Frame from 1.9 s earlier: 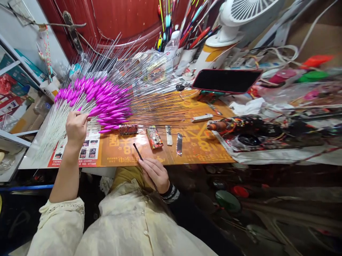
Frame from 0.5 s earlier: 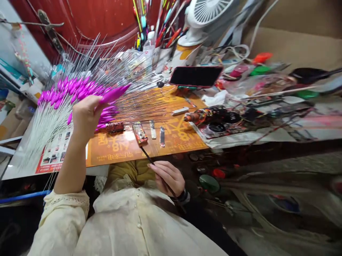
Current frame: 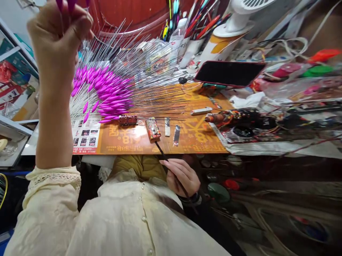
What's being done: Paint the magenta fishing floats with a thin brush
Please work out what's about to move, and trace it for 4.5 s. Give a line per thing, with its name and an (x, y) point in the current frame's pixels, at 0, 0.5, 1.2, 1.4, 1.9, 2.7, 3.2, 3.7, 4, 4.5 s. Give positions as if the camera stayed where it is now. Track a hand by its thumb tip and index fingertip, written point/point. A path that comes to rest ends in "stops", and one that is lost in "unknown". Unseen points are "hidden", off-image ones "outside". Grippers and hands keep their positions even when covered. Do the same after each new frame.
thin black paintbrush: (168, 161) (180, 170) (196, 149) (197, 137) (195, 126) (198, 123) (193, 153) (139, 146) stops
small bunch of magenta floats: (71, 4) (76, 19) (106, 119) (107, 122) (109, 125) (112, 123) (111, 124) (115, 126) stops
left hand: (67, 4)/(82, 18) (85, 79)/(82, 71) (100, 121)/(101, 122) (100, 124)/(101, 126) (103, 126)/(106, 127) (103, 124)/(106, 126) (109, 128)/(107, 130) stops
right hand: (169, 170)/(164, 163) (176, 175)/(172, 168) (187, 157)/(188, 147) (189, 141)/(189, 130) (190, 128)/(194, 113) (190, 127)/(202, 109) (185, 151)/(186, 139) (139, 152)/(135, 144) stops

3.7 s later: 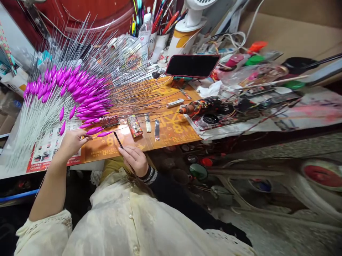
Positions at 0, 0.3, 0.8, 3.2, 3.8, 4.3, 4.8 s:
thin black paintbrush: (123, 149) (122, 149) (122, 149) (128, 165) (127, 158) stops
small bunch of magenta floats: (97, 132) (97, 132) (97, 132) outside outside stops
left hand: (91, 136)/(91, 138) (91, 137)/(91, 139) (92, 136)/(91, 139) outside unknown
right hand: (124, 156)/(118, 149) (125, 155)/(117, 148) (123, 155)/(117, 148) (127, 163)/(119, 158) (128, 161)/(120, 155) stops

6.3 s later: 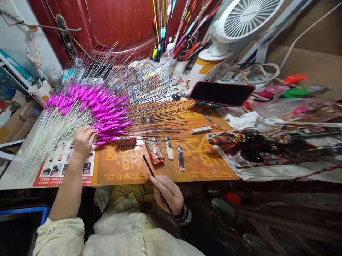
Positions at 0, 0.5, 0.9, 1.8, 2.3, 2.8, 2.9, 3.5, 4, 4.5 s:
thin black paintbrush: (157, 181) (156, 182) (156, 181) (156, 182) (164, 186) (237, 217) (289, 251) hidden hidden outside
magenta float with long stem: hidden hidden hidden hidden (97, 123) (159, 217) (186, 239) hidden hidden outside
left hand: (97, 132)/(97, 133) (96, 133)/(97, 134) (97, 133)/(98, 134) (95, 133)/(96, 132) (81, 129)/(81, 128) (123, 193)/(131, 193) (137, 205)/(147, 207) (195, 235)/(202, 238) (178, 206)/(185, 199) (171, 207)/(172, 200)
right hand: (156, 187)/(152, 178) (155, 186)/(151, 178) (155, 186)/(151, 178) (154, 185)/(150, 178) (163, 190)/(159, 183) (233, 220)/(229, 202) (271, 237)/(263, 215) unknown

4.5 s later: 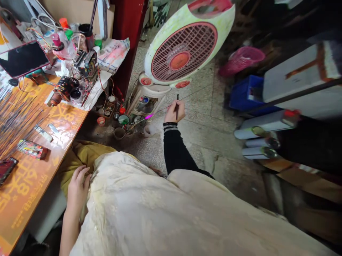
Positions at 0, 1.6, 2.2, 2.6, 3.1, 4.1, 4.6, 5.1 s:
thin black paintbrush: (177, 110) (118, 145) (82, 159) (55, 141) (50, 137) (52, 134) (59, 172) (41, 197)
magenta float with long stem: (149, 117) (144, 133) stops
magenta float with long stem: hidden outside outside (7, 203) (3, 204) (6, 201) (10, 203) (11, 203)
left hand: (90, 174)/(89, 169) outside outside outside outside outside outside/(2, 222) outside/(3, 221)
right hand: (176, 101)/(173, 102) (111, 142)/(108, 139) (83, 160)/(69, 159) (57, 145)/(40, 139) (51, 141)/(37, 130) (51, 138)/(39, 124) (57, 170)/(39, 170) (53, 196)/(29, 205)

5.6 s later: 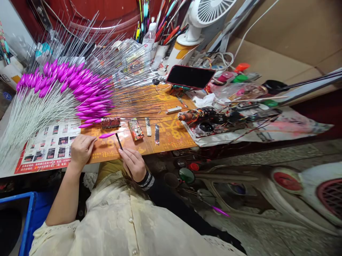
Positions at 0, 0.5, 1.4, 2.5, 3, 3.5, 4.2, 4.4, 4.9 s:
thin black paintbrush: (123, 153) (124, 152) (128, 160) (156, 175) (171, 155) (174, 128) (172, 125) (173, 125) (128, 154)
pair of magenta floats: hidden hidden hidden (161, 124) (98, 128) (94, 131) (95, 130) (97, 131) (101, 134)
left hand: (95, 139)/(96, 140) (95, 139)/(97, 140) (70, 104)/(73, 103) (139, 119)/(140, 121) (90, 130)/(90, 132) (86, 134)/(87, 135) (86, 134)/(84, 133) (89, 134)/(87, 135) (91, 137)/(91, 139)
right hand: (125, 159)/(119, 150) (124, 157)/(120, 149) (129, 164)/(125, 157) (153, 174)/(149, 166) (168, 162)/(168, 154) (169, 129)/(173, 115) (167, 126)/(175, 111) (168, 127)/(177, 112) (129, 160)/(126, 152)

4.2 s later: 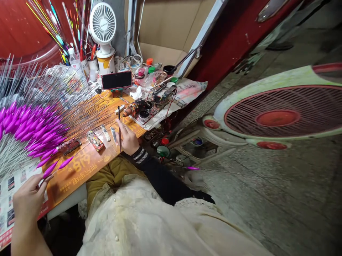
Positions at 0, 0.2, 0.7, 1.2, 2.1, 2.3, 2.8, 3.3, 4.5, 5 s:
thin black paintbrush: (120, 130) (120, 130) (94, 175) (92, 174) (92, 173) (95, 176) (93, 177) (110, 171) (120, 130) (127, 138)
pair of magenta floats: (58, 166) (60, 166) (65, 167) (65, 168) (67, 166) (66, 166) hidden hidden hidden hidden
small bunch of magenta floats: hidden hidden hidden hidden hidden hidden (36, 152) (48, 164) hidden (56, 168)
left hand: (47, 177)/(47, 176) (51, 174)/(51, 175) (54, 176)/(57, 178) (54, 178)/(57, 177) (58, 174)/(59, 174) (56, 176)/(57, 175) (25, 156)/(26, 157) (38, 174)/(37, 174) unknown
right hand: (117, 133)/(116, 119) (117, 133)/(117, 119) (99, 179)/(89, 175) (97, 178)/(86, 175) (95, 178)/(86, 174) (99, 181)/(89, 177) (99, 181)/(88, 180) (115, 178)/(106, 173) (118, 133)/(115, 120) (125, 140)/(121, 128)

